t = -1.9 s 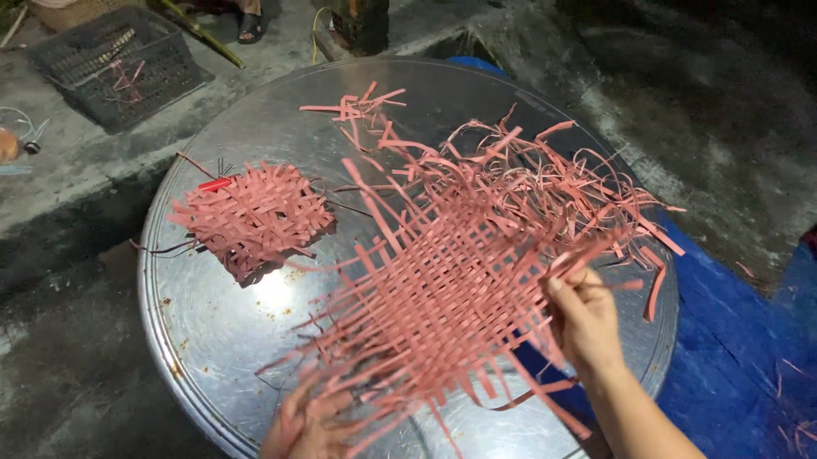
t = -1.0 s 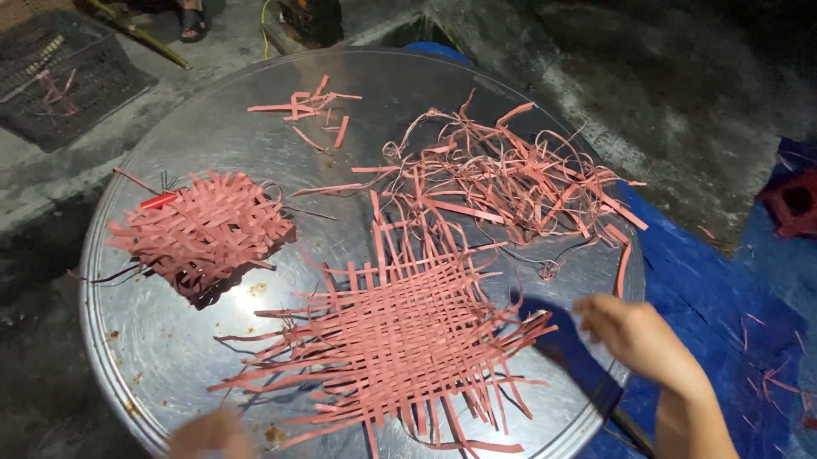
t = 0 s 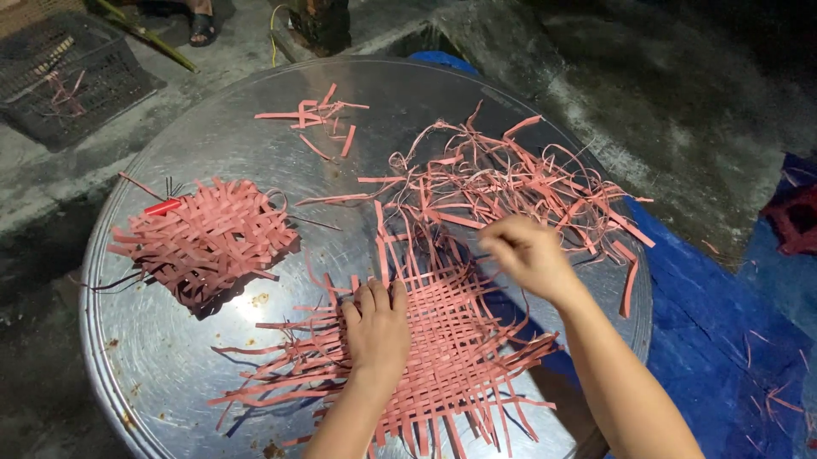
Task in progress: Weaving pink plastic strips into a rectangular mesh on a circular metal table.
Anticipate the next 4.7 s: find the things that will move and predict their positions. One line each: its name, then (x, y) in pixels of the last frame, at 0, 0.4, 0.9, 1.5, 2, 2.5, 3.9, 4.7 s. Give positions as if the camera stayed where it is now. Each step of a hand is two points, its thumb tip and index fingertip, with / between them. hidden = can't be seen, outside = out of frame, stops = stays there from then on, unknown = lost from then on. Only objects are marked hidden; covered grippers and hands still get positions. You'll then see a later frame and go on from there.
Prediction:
left hand: (395, 305)/(395, 283) (396, 305)/(396, 282) (395, 311)/(395, 287) (395, 315)/(396, 296) (396, 314)/(397, 292) (397, 313)/(397, 288) (458, 299)/(439, 281) (453, 296)/(430, 280)
right hand: (479, 245)/(475, 241) (426, 307)/(419, 281) (434, 313)/(428, 294) (437, 315)/(441, 301) (474, 263)/(475, 261) (509, 262)/(504, 260) (479, 263)/(479, 238) (468, 279)/(467, 253)

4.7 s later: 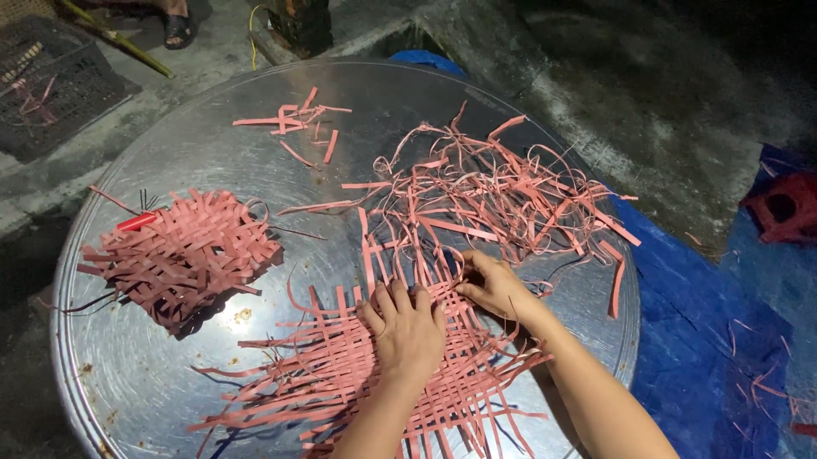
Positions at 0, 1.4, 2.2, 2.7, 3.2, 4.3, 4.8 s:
large flat woven pink mesh: (402, 357) (385, 367) (385, 370) (386, 367) (387, 371) (390, 365) (393, 368)
left hand: (441, 307)/(417, 290) (297, 344)/(304, 343) (283, 321)/(281, 320) (293, 307)/(295, 313) (276, 316)/(264, 303) (404, 403)/(400, 401) unknown
right hand: (456, 288)/(455, 261) (490, 284)/(487, 256) (387, 311)/(375, 303) (380, 323)/(373, 313) (411, 342)/(401, 328) (419, 381)/(399, 350) (425, 306)/(414, 306)

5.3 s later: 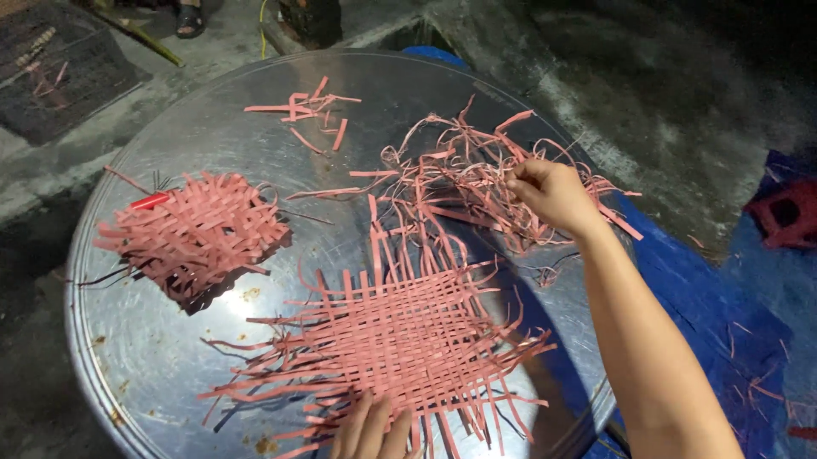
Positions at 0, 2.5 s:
right hand: (510, 185)/(507, 192) (506, 203)/(505, 194)

